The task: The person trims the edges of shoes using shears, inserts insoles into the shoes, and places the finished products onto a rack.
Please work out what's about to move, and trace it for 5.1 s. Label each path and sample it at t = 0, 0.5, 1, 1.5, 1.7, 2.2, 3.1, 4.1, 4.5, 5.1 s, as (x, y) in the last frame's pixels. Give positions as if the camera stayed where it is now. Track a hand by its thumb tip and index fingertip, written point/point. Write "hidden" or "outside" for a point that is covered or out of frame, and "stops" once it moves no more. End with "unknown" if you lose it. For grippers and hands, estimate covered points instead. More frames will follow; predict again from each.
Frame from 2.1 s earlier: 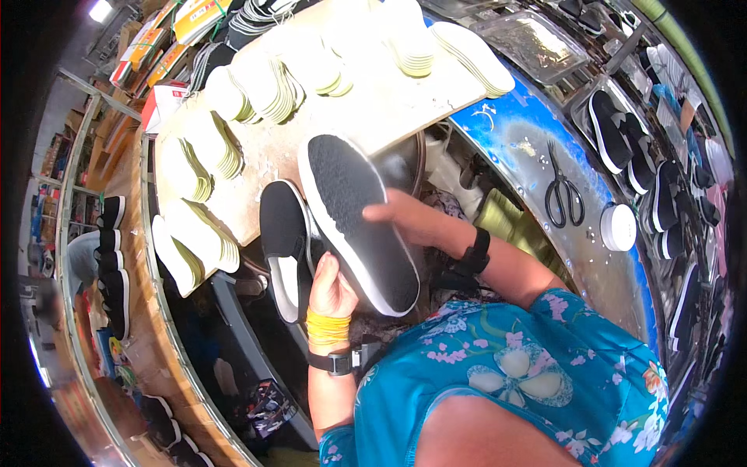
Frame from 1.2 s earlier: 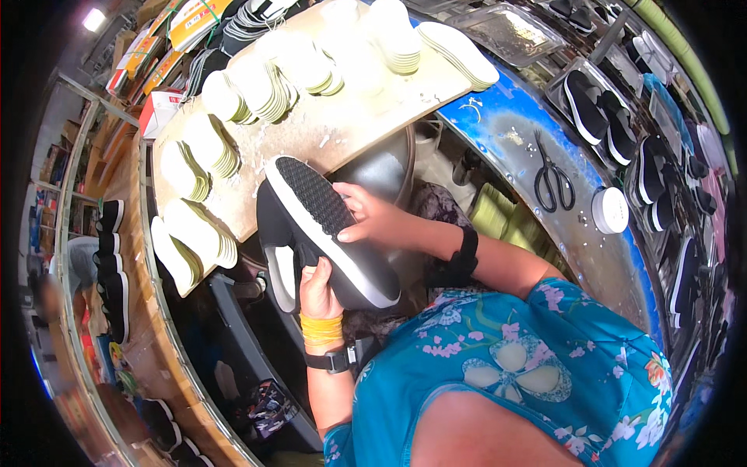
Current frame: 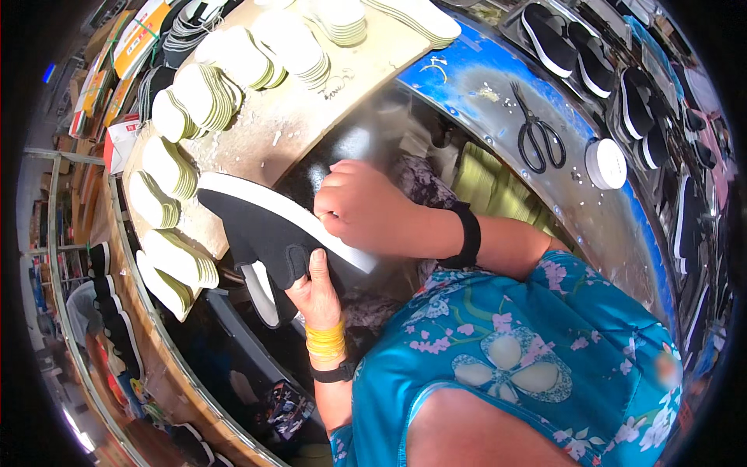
black slip-on shoe with white sole: (257, 278) (257, 278) (257, 278) (257, 278) (257, 278) (257, 278) (248, 266) (240, 253) stops
black slip-on shoe with white sole: (284, 231) (299, 242) (326, 246) (332, 256) (322, 251) (287, 242) (293, 223) (241, 267) stops
white and green insole: (176, 256) (176, 256) (176, 256) (176, 256) (176, 256) (176, 256) (176, 256) (169, 263) (140, 205) (332, 208)
white and green insole: (161, 284) (161, 284) (161, 284) (161, 284) (161, 284) (161, 284) (161, 284) (152, 281) (153, 275) (139, 315)
left hand: (315, 251)/(304, 234) (295, 259)/(287, 234) (286, 257)/(300, 234) (302, 255)/(314, 235) (293, 272)/(305, 246) (268, 270)/(279, 245) (249, 297)/(244, 292) (184, 296)/(171, 285) (183, 289)/(174, 285) (134, 359)/(138, 352)
right hand: (328, 220)/(332, 218) (311, 181)/(322, 178) (309, 211)/(298, 203) (314, 207)/(315, 198) (318, 142)/(328, 139) (304, 198)/(292, 186) (308, 224)/(309, 175) (206, 266)/(200, 262) (155, 161)/(159, 159) (408, 170)/(388, 156)

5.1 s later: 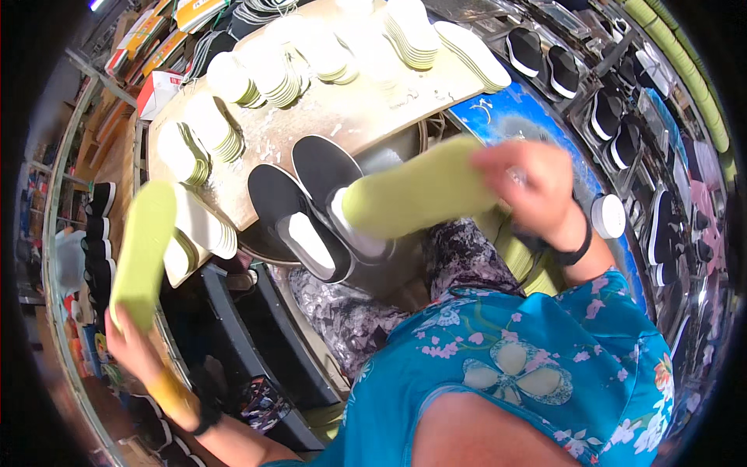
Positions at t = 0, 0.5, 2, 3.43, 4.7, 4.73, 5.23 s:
black slip-on shoe with white sole: (296, 222) (296, 222) (297, 196) (300, 220) (277, 221) stops
black-handled shears: (555, 178) (555, 178) (555, 178) (550, 165) (334, 233) stops
white and green insole: (420, 189) (374, 248) (344, 206) (354, 209) stops
white and green insole: (144, 255) (333, 272) (316, 221) (292, 246) stops
left hand: (123, 298)/(127, 293) (323, 327)/(313, 323) (308, 255)/(302, 248) (275, 222)/(273, 216) (273, 214)/(278, 220) stops
right hand: (486, 176)/(475, 161) (405, 320)/(393, 314) (383, 247)/(367, 243) (528, 190)/(534, 172) (324, 219)/(333, 257) (323, 218)/(331, 257) (318, 213)/(315, 257)

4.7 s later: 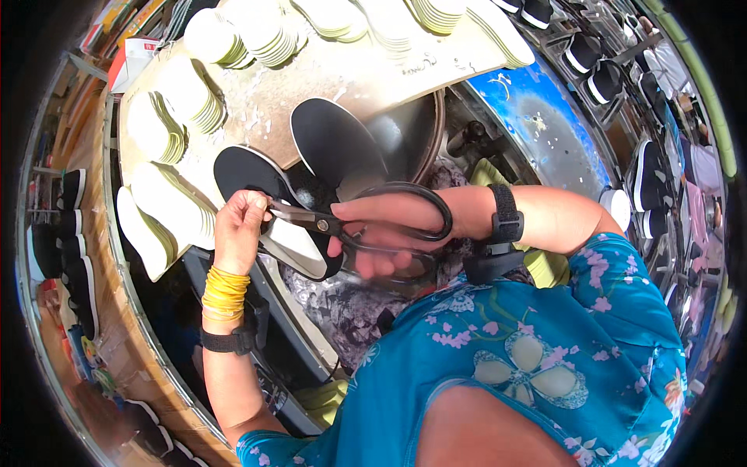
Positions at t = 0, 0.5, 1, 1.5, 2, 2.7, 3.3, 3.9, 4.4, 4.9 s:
black slip-on shoe with white sole: (271, 210) (273, 210) (274, 210) (285, 212) (277, 219) (277, 219) (285, 216) (276, 200) hidden hidden
black slip-on shoe with white sole: (341, 158) (341, 158) (341, 158) (341, 158) (341, 158) (341, 158) (341, 158) (339, 183) hidden hidden
black-handled shears: (356, 230) (347, 225) (347, 224) (375, 184) (366, 186) (339, 201) (352, 187) (380, 173) (344, 226) (313, 130)
white and green insole: (365, 192) (365, 192) (365, 192) hidden hidden hidden hidden (362, 215) hidden hidden
white and green insole: (294, 245) (294, 245) (294, 245) (294, 245) (294, 245) (294, 245) (294, 245) (298, 222) hidden hidden
left hand: (263, 198)/(269, 205) (266, 205)/(267, 209) (259, 207)/(259, 207) (273, 207)/(266, 198) (262, 223)/(263, 224) (260, 216)/(261, 220) (216, 209)/(228, 218) (341, 205)/(326, 212) unknown
right hand: (334, 207)/(345, 254) (325, 200)/(322, 253) (323, 211)/(317, 252) (358, 199)/(361, 202) (385, 202)/(376, 187) (363, 216)/(354, 198) (367, 209)/(361, 187) (369, 172)/(371, 160) (351, 228)/(328, 199) (332, 158)/(303, 134)

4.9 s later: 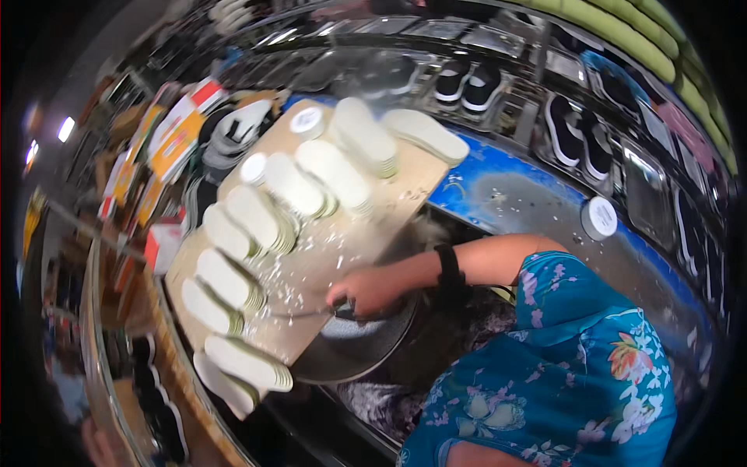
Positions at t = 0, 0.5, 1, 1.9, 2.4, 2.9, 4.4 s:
black-handled shears: (336, 309) hidden hidden (386, 372) (429, 315) (432, 323) (401, 390)
black canvas shoe with white trim: (399, 76) (399, 76) (376, 175) (342, 345) (322, 378) (343, 385) (327, 374)
black canvas shoe with white trim: hidden hidden hidden (374, 312) (341, 393) (379, 410) (318, 423)
left hand: (137, 399)/(137, 386) (414, 367)/(401, 355) (415, 353)/(404, 351) (346, 357)/(334, 362) (340, 404)/(334, 393) (354, 427)/(344, 414) (351, 417)/(332, 398)
right hand: (356, 315)/(333, 302) (401, 73)/(391, 54) (396, 36)/(400, 26) (406, 374)/(376, 358) (428, 332)/(413, 311) (444, 341)/(423, 324) (421, 396)/(393, 387)

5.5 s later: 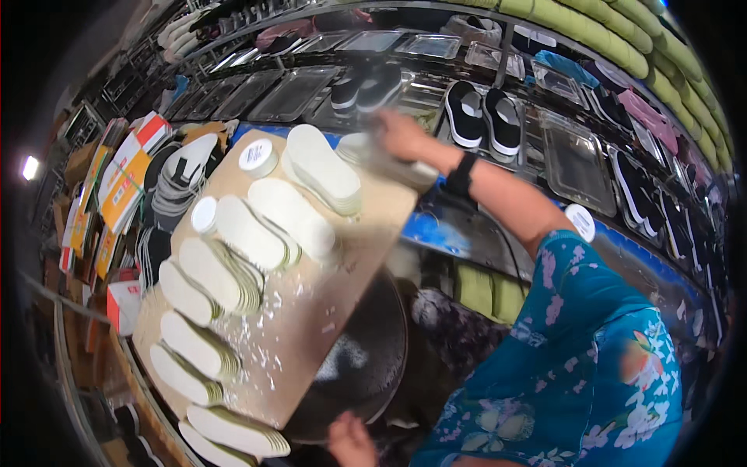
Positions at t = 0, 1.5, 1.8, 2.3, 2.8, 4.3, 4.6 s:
black-handled shears: (376, 140) (366, 453) (373, 397) (383, 385) (414, 377) (410, 419) (404, 422)
black slip-on shoe with printed lining: (348, 90) (302, 407) (301, 402) (338, 459) (336, 463) (318, 446) (326, 439)
black slip-on shoe with printed lining: (379, 88) (326, 371) (329, 368) outside outside outside (337, 466)
left hand: (356, 423)/(351, 418) (331, 427)/(310, 426) (337, 398)/(328, 414) outside outside outside/(343, 449) (343, 463)/(343, 438)
right hand: (378, 134)/(372, 116) (380, 440)/(347, 445) (375, 409)/(354, 388) (407, 404)/(374, 382) (431, 392)/(403, 377) (429, 421)/(401, 409) (425, 425)/(395, 416)

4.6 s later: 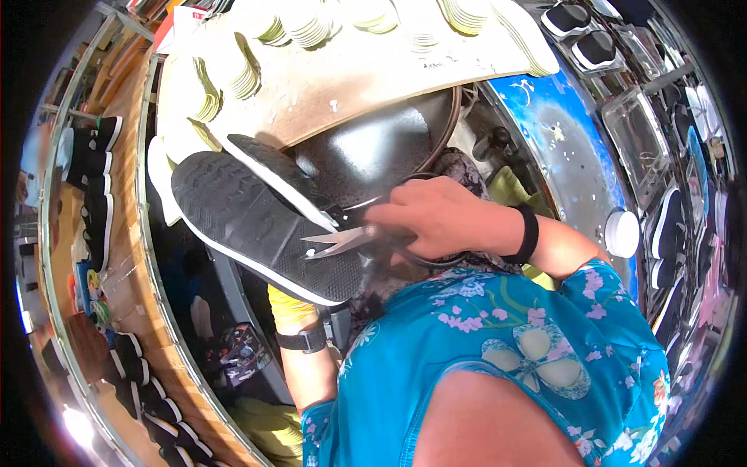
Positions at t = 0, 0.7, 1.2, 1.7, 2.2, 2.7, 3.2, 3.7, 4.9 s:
black-handled shears: (383, 233) (456, 194) (452, 182) (407, 108) (408, 100) (396, 103) (397, 96) (386, 98) (346, 98)
black slip-on shoe with printed lining: (284, 181) (289, 155) (299, 183) (289, 184) (281, 182) stops
black slip-on shoe with printed lining: (266, 228) (353, 149) (349, 154) stops
left hand: (276, 242)/(300, 215) (317, 188)/(298, 189) (311, 159)/(301, 141) (303, 134)/(301, 134) (330, 145)/(323, 134) (323, 140)/(319, 138) (333, 146)/(326, 138) (314, 137)/(312, 134) (315, 133)/(314, 127)
right hand: (401, 257)/(380, 218) (430, 194)/(430, 170) (440, 197)/(433, 176) (415, 128)/(411, 97) (423, 114)/(413, 86) (415, 104)/(396, 87) (419, 94)/(400, 76) (411, 96)/(383, 80) (352, 90)/(360, 86)

